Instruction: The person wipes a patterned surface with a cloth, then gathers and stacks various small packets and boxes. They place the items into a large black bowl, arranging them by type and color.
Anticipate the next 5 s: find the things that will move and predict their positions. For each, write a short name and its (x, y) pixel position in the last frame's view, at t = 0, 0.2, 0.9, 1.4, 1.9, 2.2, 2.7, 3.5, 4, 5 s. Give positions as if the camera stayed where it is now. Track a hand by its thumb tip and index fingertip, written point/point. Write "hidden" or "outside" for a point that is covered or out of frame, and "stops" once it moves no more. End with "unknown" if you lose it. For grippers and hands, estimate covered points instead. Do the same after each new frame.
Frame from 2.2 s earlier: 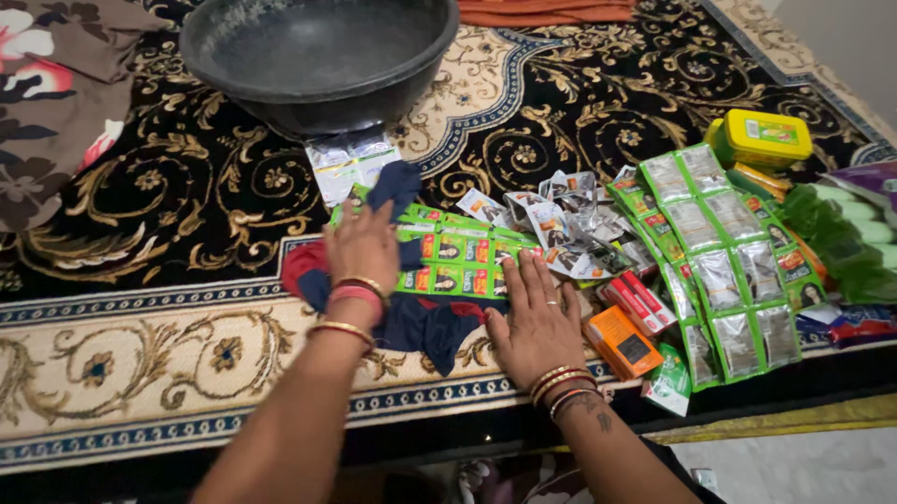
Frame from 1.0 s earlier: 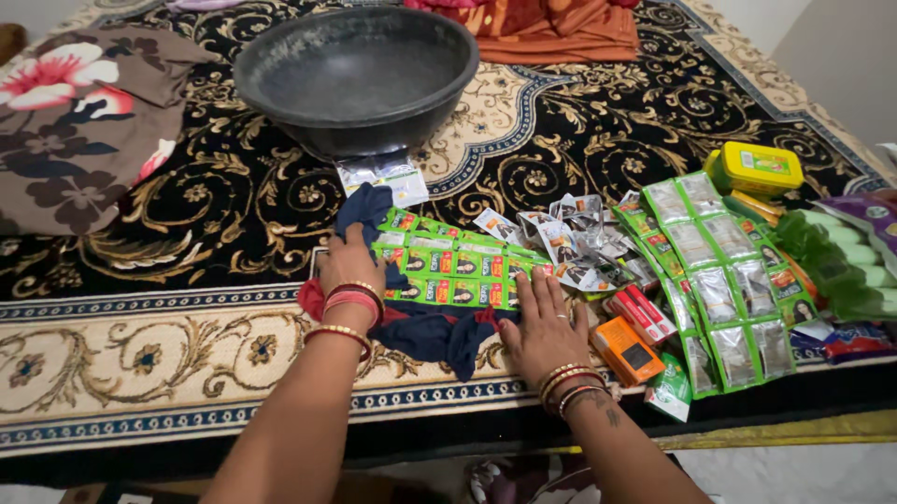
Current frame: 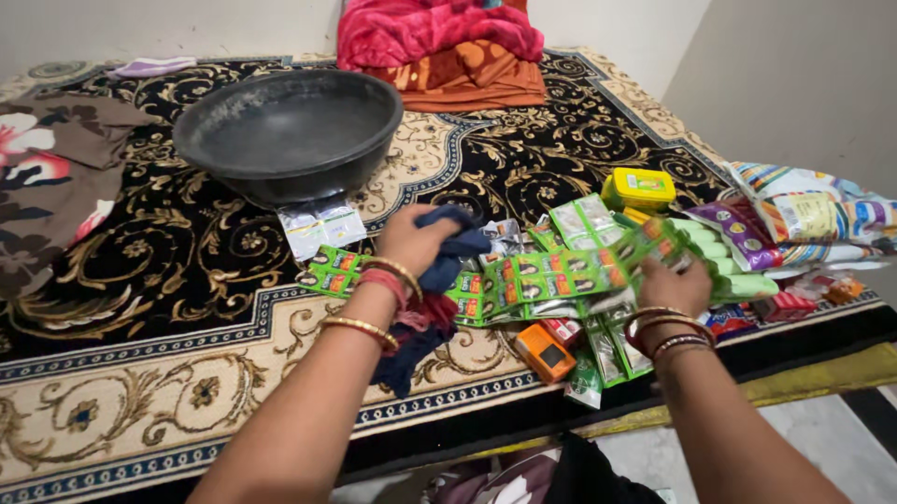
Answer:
navy and red cloth: (435, 287) (431, 292) (349, 316) (378, 291) (375, 295) (384, 282) (374, 283) (263, 312) (334, 312) (275, 308)
long green sachet strip: (519, 280) (509, 284) (474, 289) (483, 288) (485, 284) (483, 284) (483, 282) (401, 305) (362, 291) (273, 297)
left hand: (455, 225)/(444, 219) (436, 239)/(427, 224) (327, 258)/(318, 235) (439, 284)/(443, 264) (449, 291)/(440, 259) (412, 273)/(414, 254) (442, 290)/(440, 265) (222, 270)/(218, 266) (440, 326)/(446, 282) (346, 291)/(352, 272)
right hand: (646, 260)/(675, 256) (592, 268)/(633, 231) (481, 326)/(476, 283) (483, 327)/(479, 284) (483, 324)/(478, 282) (481, 323)/(481, 283) (483, 322)/(482, 281) (503, 338)/(501, 284) (502, 345)/(538, 279) (443, 337)/(453, 277)

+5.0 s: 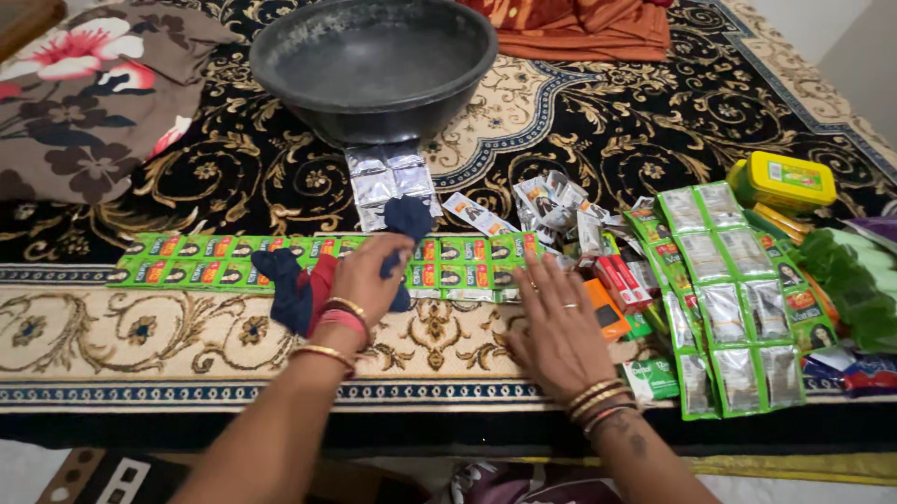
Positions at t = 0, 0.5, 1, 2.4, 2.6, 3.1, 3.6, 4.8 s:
navy and red cloth: (329, 277) (388, 284) (377, 285) (305, 334) stops
long green sachet strip: (329, 259) (316, 261) (316, 261) (316, 277) (334, 273) (426, 230) (424, 267) (550, 250)
left hand: (405, 264)/(414, 243) (509, 249)/(510, 217) (487, 269)/(495, 234) (460, 297)/(412, 227) (480, 229)/(473, 194) (406, 187)/(422, 186) (366, 266)/(325, 231) (522, 213)/(521, 184)
right hand: (506, 331)/(527, 266) (490, 329)/(524, 285) (488, 330)/(519, 282) (529, 239)/(519, 236) (489, 214)/(474, 199) (489, 246)/(504, 173) (500, 305)/(525, 272) (573, 267)/(580, 265)

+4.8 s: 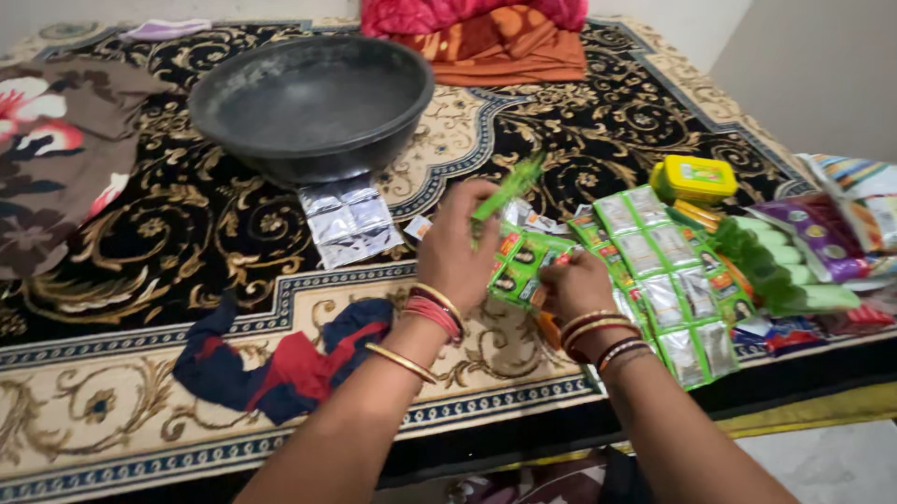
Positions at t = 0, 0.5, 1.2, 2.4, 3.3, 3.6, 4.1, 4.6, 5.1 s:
navy and red cloth: (287, 364) (287, 364) (287, 364) (316, 323) (340, 311) (333, 313) (339, 310) (328, 313) (319, 310)
long green sachet strip: (521, 252) (690, 191) (664, 215) (658, 207) stops
white and silver Dove sachet strip: (349, 221) (349, 221) (349, 221) (412, 247) (406, 242) (412, 255) (405, 249) (432, 280) (436, 283)
left hand: (494, 221)/(489, 194) (654, 231)/(701, 200) (473, 242)/(467, 208) (384, 265)/(383, 241) (471, 278)/(473, 251) (463, 255)/(469, 239) (471, 297)/(480, 270) (433, 265)/(434, 242) (420, 249)/(420, 228)
right hand: (542, 268)/(548, 265) (713, 222)/(717, 208) (622, 252)/(650, 216) (414, 337)/(416, 289) (453, 351)/(472, 303) (464, 346)/(471, 309) (466, 340)/(488, 300) (458, 350)/(472, 293) (451, 362)/(465, 299)

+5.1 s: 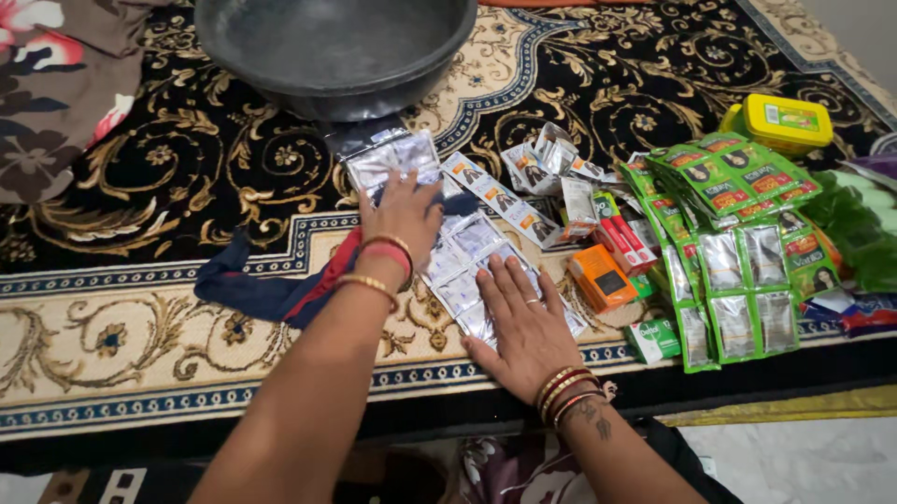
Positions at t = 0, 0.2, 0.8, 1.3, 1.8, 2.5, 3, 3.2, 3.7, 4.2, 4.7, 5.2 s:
navy and red cloth: (329, 273) (341, 273) (340, 270) (342, 276) (350, 274) (348, 284) (348, 277) (350, 273) (351, 271) (340, 277) (334, 276) (350, 272)
white and silver Dove sachet strip: (455, 249) (459, 247) (459, 257) (467, 294) (473, 297) (476, 315) (475, 309) (473, 303) (473, 304) (479, 303) (474, 291) (478, 299)
left hand: (440, 211)/(441, 186) (481, 224)/(481, 197) (455, 212)/(456, 182) (465, 247)/(473, 215) (486, 257)/(495, 219) (494, 277)/(503, 241) (490, 260)/(494, 227) (490, 251)/(499, 226) (485, 256)/(492, 227) (459, 263)/(460, 235) (449, 222)/(448, 192) (489, 246)/(496, 219)
right hand: (469, 337)/(487, 270) (467, 338)/(488, 278) (476, 323)/(492, 283) (474, 314)/(487, 262) (478, 316)/(488, 262) (483, 315)/(503, 270) (479, 316)/(491, 264) (480, 316)/(492, 261) (479, 318)/(489, 266) (501, 291)/(510, 276) (473, 310)/(481, 261) (473, 314)/(483, 266)

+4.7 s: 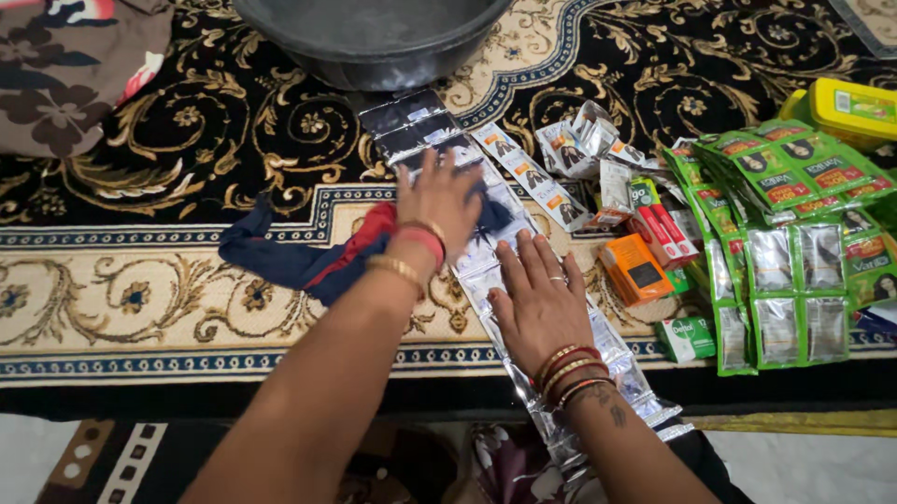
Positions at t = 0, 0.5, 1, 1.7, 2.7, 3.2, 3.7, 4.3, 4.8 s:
navy and red cloth: (357, 249) (376, 244) (366, 244) (354, 244) (369, 249) (372, 239) (356, 237) (357, 249) (357, 249)
white and silver Dove sachet strip: (498, 273) (502, 281) (500, 281) (497, 282) (515, 299) (523, 304) (522, 298) (522, 302) (541, 317)
left hand: (476, 201)/(477, 170) (516, 227)/(525, 201) (497, 213)/(494, 186) (451, 188)/(436, 152) (494, 232)/(484, 199) (498, 178)/(494, 144) (460, 183)/(455, 149) (505, 257)/(484, 209) (555, 313)/(532, 246)
right hand: (496, 292)/(508, 243) (496, 296)/(509, 248) (514, 275)/(528, 265) (508, 292)/(513, 242) (496, 264)/(511, 223) (492, 282)/(517, 231) (490, 284)/(512, 233) (522, 320)/(534, 267) (581, 331)/(626, 298)

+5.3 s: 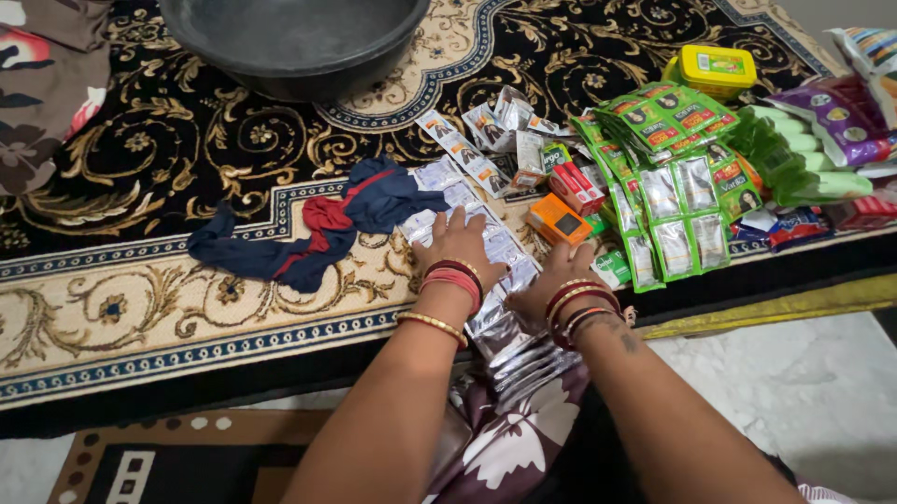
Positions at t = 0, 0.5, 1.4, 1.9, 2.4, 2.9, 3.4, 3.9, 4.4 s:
navy and red cloth: (320, 224) (320, 224) (320, 224) (320, 224) (297, 211) (297, 212) (277, 163) (340, 201) (285, 182)
white and silver Dove sachet strip: (498, 280) (492, 273) (454, 216) (318, 175) (304, 171) (305, 169) (349, 179) (272, 170) (327, 194)
left hand: (505, 275)/(479, 217) (527, 304)/(516, 236) (459, 210)/(463, 207) (256, 160)/(233, 138) (289, 226)/(301, 218) (282, 180)/(270, 160) (300, 150)/(297, 139) (445, 197)/(431, 163) (307, 169)/(306, 148)
right hand: (513, 302)/(572, 245) (528, 210)/(535, 206) (503, 201)/(496, 207) (444, 221)/(449, 195) (410, 216)/(357, 175) (426, 222)/(442, 189) (446, 241)/(454, 239) (453, 229)/(458, 192) (445, 229)/(456, 187)

